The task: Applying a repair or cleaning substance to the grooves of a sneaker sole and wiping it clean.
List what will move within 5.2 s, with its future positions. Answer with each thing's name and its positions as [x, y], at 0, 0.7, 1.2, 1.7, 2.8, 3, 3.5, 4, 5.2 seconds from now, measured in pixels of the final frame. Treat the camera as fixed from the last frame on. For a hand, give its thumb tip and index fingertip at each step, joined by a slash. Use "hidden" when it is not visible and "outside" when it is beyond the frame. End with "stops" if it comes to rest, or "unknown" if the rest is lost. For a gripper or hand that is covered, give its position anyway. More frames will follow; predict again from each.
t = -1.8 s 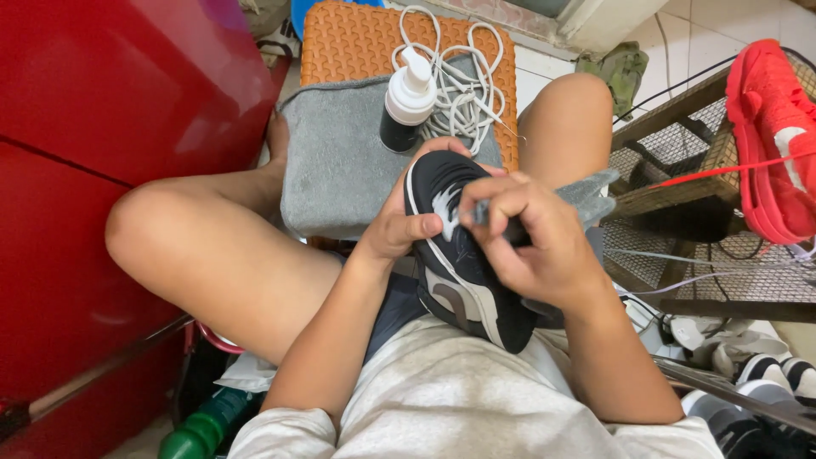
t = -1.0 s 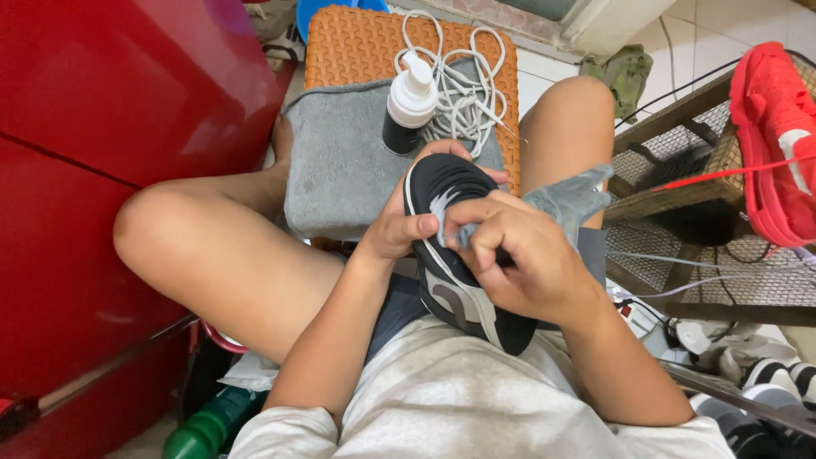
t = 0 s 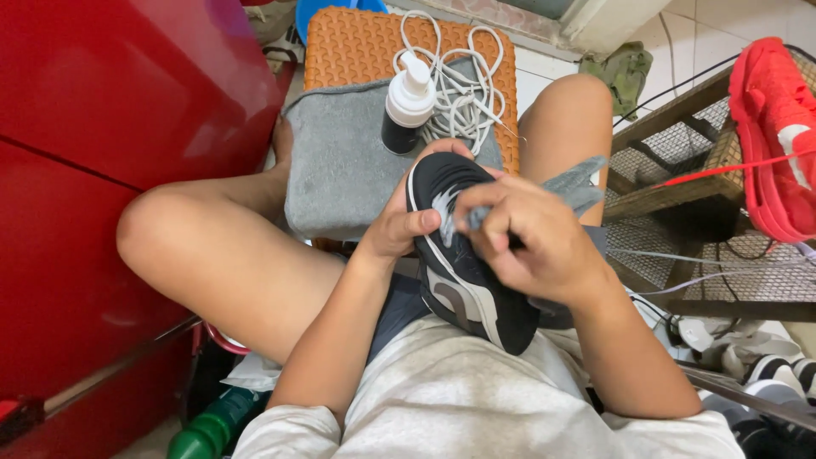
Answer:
small gray wiping cloth: [546, 201] [546, 203] [548, 200] [550, 201] [551, 209] [548, 210] [546, 215] [546, 211] [531, 230]
left hand: [435, 221]/[465, 151] [438, 220]/[469, 150] [443, 218]/[468, 149] [452, 221]/[478, 143] [441, 225]/[471, 152] [442, 226]/[472, 153] [436, 224]/[468, 154] [440, 229]/[472, 152] [436, 223]/[464, 148]
right hand: [465, 221]/[501, 251] [461, 231]/[500, 263] [478, 211]/[519, 240] [477, 212]/[523, 245] [468, 237]/[507, 271] [467, 236]/[507, 273] [474, 248]/[502, 281] [471, 228]/[518, 262] [484, 198]/[520, 231]

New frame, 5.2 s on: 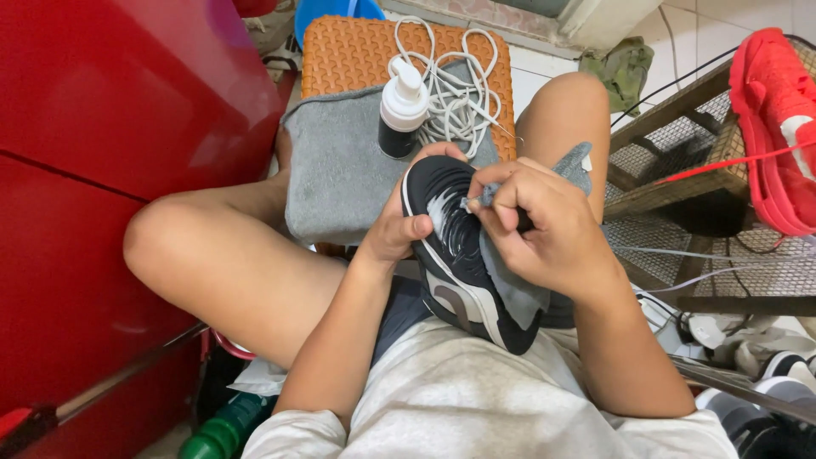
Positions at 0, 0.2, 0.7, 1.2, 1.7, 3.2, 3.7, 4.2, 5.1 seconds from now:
small gray wiping cloth: [523, 229] [520, 228] [520, 227] [527, 214] [518, 229] [508, 213] [500, 212] [495, 212] [493, 226]
right hand: [476, 199]/[512, 231] [461, 208]/[498, 240] [463, 210]/[498, 246] [454, 224]/[492, 259] [468, 202]/[506, 230] [485, 211]/[482, 194] [476, 206]/[474, 189] [483, 208]/[469, 189] [469, 222]/[458, 213]

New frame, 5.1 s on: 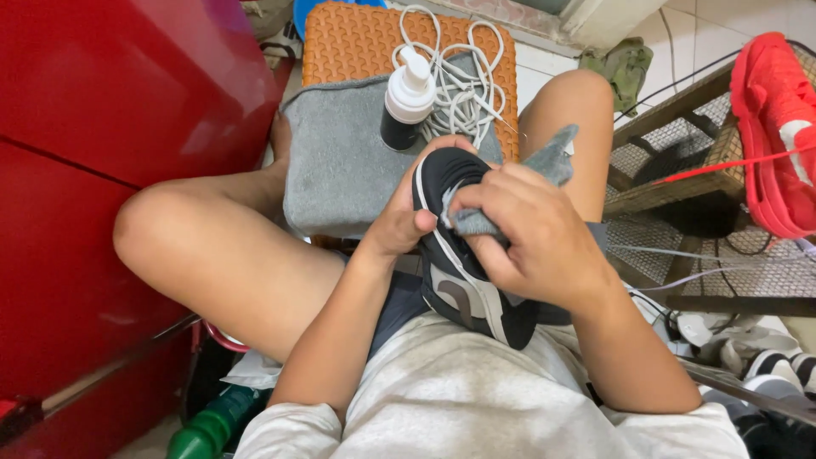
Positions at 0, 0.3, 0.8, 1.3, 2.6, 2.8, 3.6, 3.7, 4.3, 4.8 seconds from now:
small gray wiping cloth: [497, 222] [497, 223] [498, 218] [509, 205] [506, 203] [499, 219] [525, 188] [519, 194] [494, 204] [507, 190]
right hand: [473, 218]/[462, 209] [478, 222]/[460, 210] [478, 221]/[462, 206] [486, 205]/[480, 188] [485, 193]/[474, 184] [471, 214]/[457, 205] [500, 184]/[489, 174] [495, 183]/[484, 174] [462, 199]/[453, 195] [475, 186]/[468, 182]

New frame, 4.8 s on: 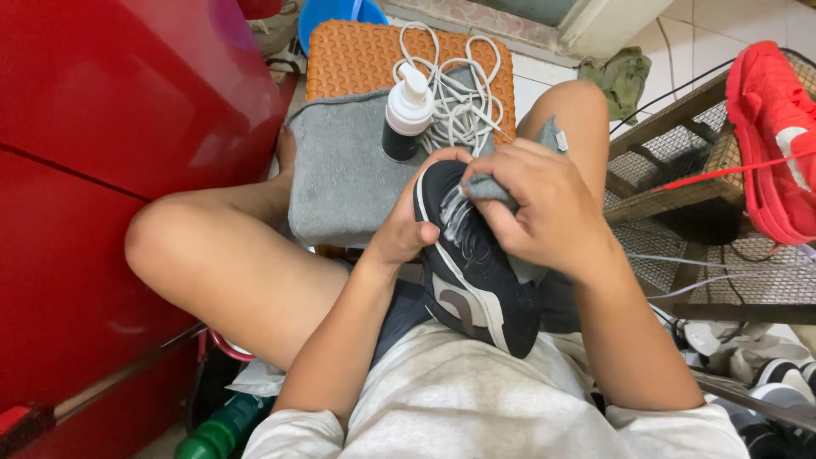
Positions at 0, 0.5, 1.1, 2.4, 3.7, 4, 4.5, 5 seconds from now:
black-soled gray and white sneaker: [471, 260] [469, 261] [471, 261] [471, 262] [453, 262] [447, 268] [456, 252] [460, 263]
small gray wiping cloth: [504, 199] [496, 211] [521, 202] [510, 225] [496, 250] [501, 232] [529, 236] [501, 244]
left hand: [429, 235]/[468, 159] [425, 236]/[465, 159] [427, 243]/[468, 158] [413, 249]/[464, 160] [373, 276]/[455, 175] [379, 268]/[451, 176] [385, 271]/[459, 176] [392, 217]/[502, 173]
right hand: [473, 195]/[466, 192] [469, 204]/[457, 200] [489, 193]/[483, 178] [481, 212]/[471, 198] [459, 254]/[444, 244] [446, 235]/[430, 223] [449, 288]/[433, 273] [486, 231]/[477, 211]

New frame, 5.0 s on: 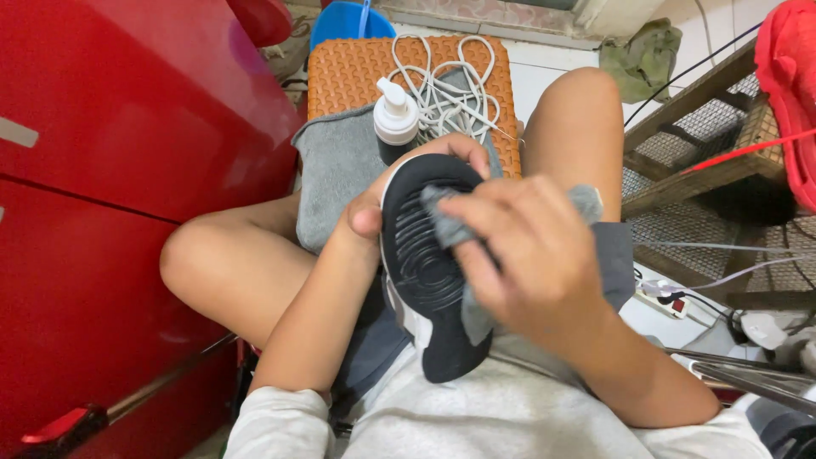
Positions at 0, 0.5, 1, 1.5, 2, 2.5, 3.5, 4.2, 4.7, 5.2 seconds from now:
black-soled gray and white sneaker: [433, 265] [399, 279] [392, 274] [402, 272] [407, 273] [397, 273] [393, 262] stops
small gray wiping cloth: [474, 245] [452, 221] [475, 240] [477, 231] [487, 220] [510, 254] [454, 253] [437, 263] [448, 246] [440, 261]
left hand: [359, 227]/[475, 174] [345, 229]/[445, 193] [318, 236]/[429, 198] [335, 237]/[449, 195] [337, 247]/[457, 196] [332, 228]/[443, 193] [365, 244]/[434, 175] [377, 240]/[441, 176] stops
right hand: [461, 232]/[447, 214] [399, 244]/[383, 230] [482, 204]/[476, 197] [501, 168]/[513, 155] [467, 221]/[484, 175] [517, 190]/[520, 185] [432, 227]/[437, 223] [409, 247]/[412, 238] [419, 233]/[424, 228] [411, 244]/[415, 234]

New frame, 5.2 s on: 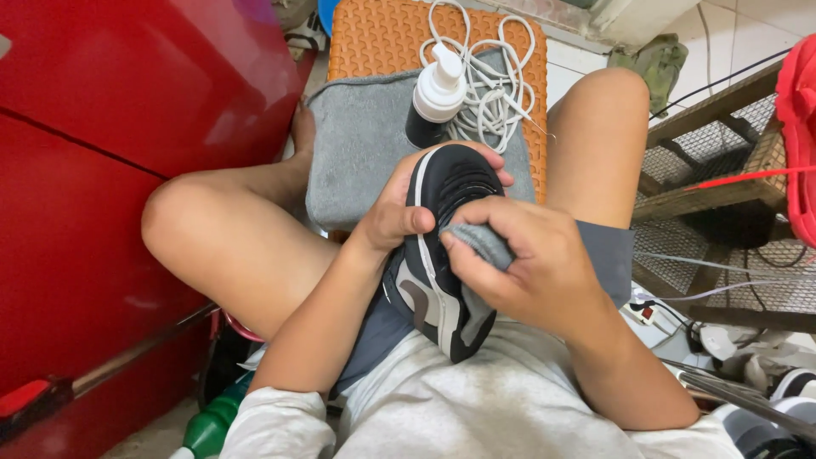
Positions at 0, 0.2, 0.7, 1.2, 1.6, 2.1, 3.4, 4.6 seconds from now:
black-soled gray and white sneaker: [441, 252] [440, 257] [444, 256] [446, 254] [444, 254] [442, 257] [418, 262] [443, 326]
small gray wiping cloth: [482, 258] [478, 261] [503, 247] [504, 248] [494, 249] [475, 267] [534, 287] [550, 312]
left hand: [428, 223]/[495, 165] [425, 222]/[495, 166] [423, 224]/[495, 165] [432, 221]/[498, 163] [433, 220]/[496, 163] [424, 229]/[496, 168] [355, 186]/[479, 194] [485, 236]/[533, 273]
right hand: [452, 236]/[458, 226] [449, 237]/[456, 227] [478, 221]/[481, 209] [484, 216]/[487, 212] [474, 217]/[479, 215] [447, 241]/[454, 231] [533, 260]/[540, 250] [526, 309]/[520, 296]

